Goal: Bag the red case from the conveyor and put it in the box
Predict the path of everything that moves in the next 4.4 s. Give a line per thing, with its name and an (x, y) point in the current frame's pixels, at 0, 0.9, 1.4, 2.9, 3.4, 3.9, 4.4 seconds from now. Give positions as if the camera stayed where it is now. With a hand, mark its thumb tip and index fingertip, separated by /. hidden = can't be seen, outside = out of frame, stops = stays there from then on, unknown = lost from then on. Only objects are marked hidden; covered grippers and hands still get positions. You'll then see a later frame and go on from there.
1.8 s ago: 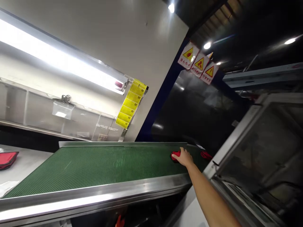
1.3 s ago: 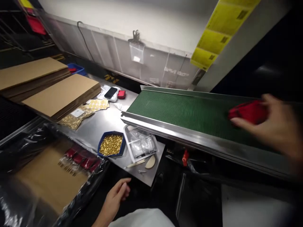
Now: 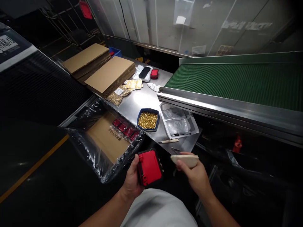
red and black case: (150, 168) (147, 176) (146, 174) (145, 209) (143, 194) (147, 197) (147, 203)
beige half-round scraper: (185, 161) (152, 184) (194, 153) (184, 147) stops
metal nail clipper: (176, 150) (176, 150) (176, 150) (176, 150) (176, 151) (173, 150) (169, 164)
left hand: (138, 154)/(154, 154) (132, 161)/(144, 155) (127, 158)/(149, 155) outside/(143, 189) outside/(143, 174) outside/(151, 177) (154, 223)/(146, 185)
right hand: (180, 161)/(182, 157) (149, 184)/(144, 177) (186, 151)/(188, 151) (167, 168)/(159, 170) (176, 154)/(179, 151) (173, 152)/(174, 150) (170, 166)/(167, 162)

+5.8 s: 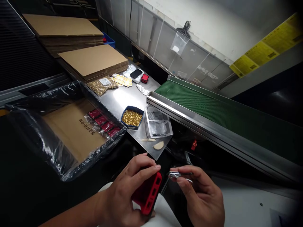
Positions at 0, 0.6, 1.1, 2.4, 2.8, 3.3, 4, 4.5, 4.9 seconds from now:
red and black case: (148, 192) (149, 193) (148, 190) (146, 184) (145, 184) (125, 171) (113, 184) (121, 175) (123, 180)
metal nail clipper: (178, 175) (173, 179) (178, 179) (169, 169) (168, 168) (161, 152) (160, 159) (138, 160) (122, 166)
left hand: (150, 210)/(159, 168) (146, 204)/(161, 169) (147, 207)/(160, 168) (141, 200)/(157, 162) (140, 200)/(157, 163) (134, 179)/(134, 159) (119, 166)/(118, 170) (113, 153)/(128, 157) (110, 153)/(130, 156)
right hand: (178, 180)/(178, 171) (175, 190)/(175, 175) (183, 189)/(183, 175) (170, 178)/(170, 164) (171, 175)/(170, 164) (160, 153)/(162, 152) (159, 159)/(161, 159) (137, 165)/(139, 163) (122, 171)/(123, 169)

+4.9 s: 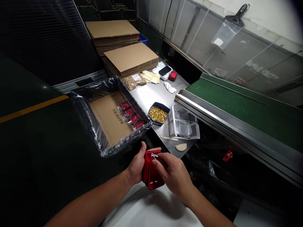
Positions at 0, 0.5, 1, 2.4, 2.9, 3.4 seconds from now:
red and black case: (153, 170) (154, 173) (157, 176) (175, 168) (175, 160) (184, 165)
metal nail clipper: (155, 156) (157, 158) (159, 160) (186, 150) (195, 151) (210, 150)
left hand: (144, 142)/(159, 149) (148, 143)/(162, 152) (150, 143)/(166, 158) (175, 162)/(173, 152) (177, 171)/(168, 154) (176, 167)/(171, 157)
right hand: (156, 161)/(155, 159) (157, 163)/(159, 168) (163, 164)/(159, 155) (191, 151)/(181, 154) (200, 149)/(189, 149) (216, 154)/(199, 153)

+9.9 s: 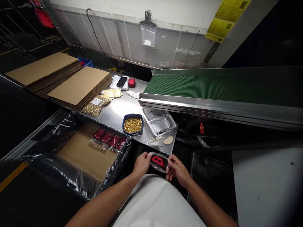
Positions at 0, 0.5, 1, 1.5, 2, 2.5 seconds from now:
red and black case: (159, 162) (147, 164) (102, 143) (90, 128) (88, 130) (88, 130)
small clear plastic bag: (159, 163) (150, 164) (108, 147) (91, 130) (87, 131) (87, 131)
left hand: (151, 154)/(148, 160) (138, 152)/(155, 165) (99, 139)/(110, 140) (93, 127)/(91, 127) (79, 137)/(80, 138) (82, 148)/(84, 149)
right hand: (169, 159)/(169, 163) (151, 164)/(152, 169) (142, 151)/(144, 148) (131, 134)/(135, 134) (130, 129)/(132, 129) (120, 128)/(127, 128)

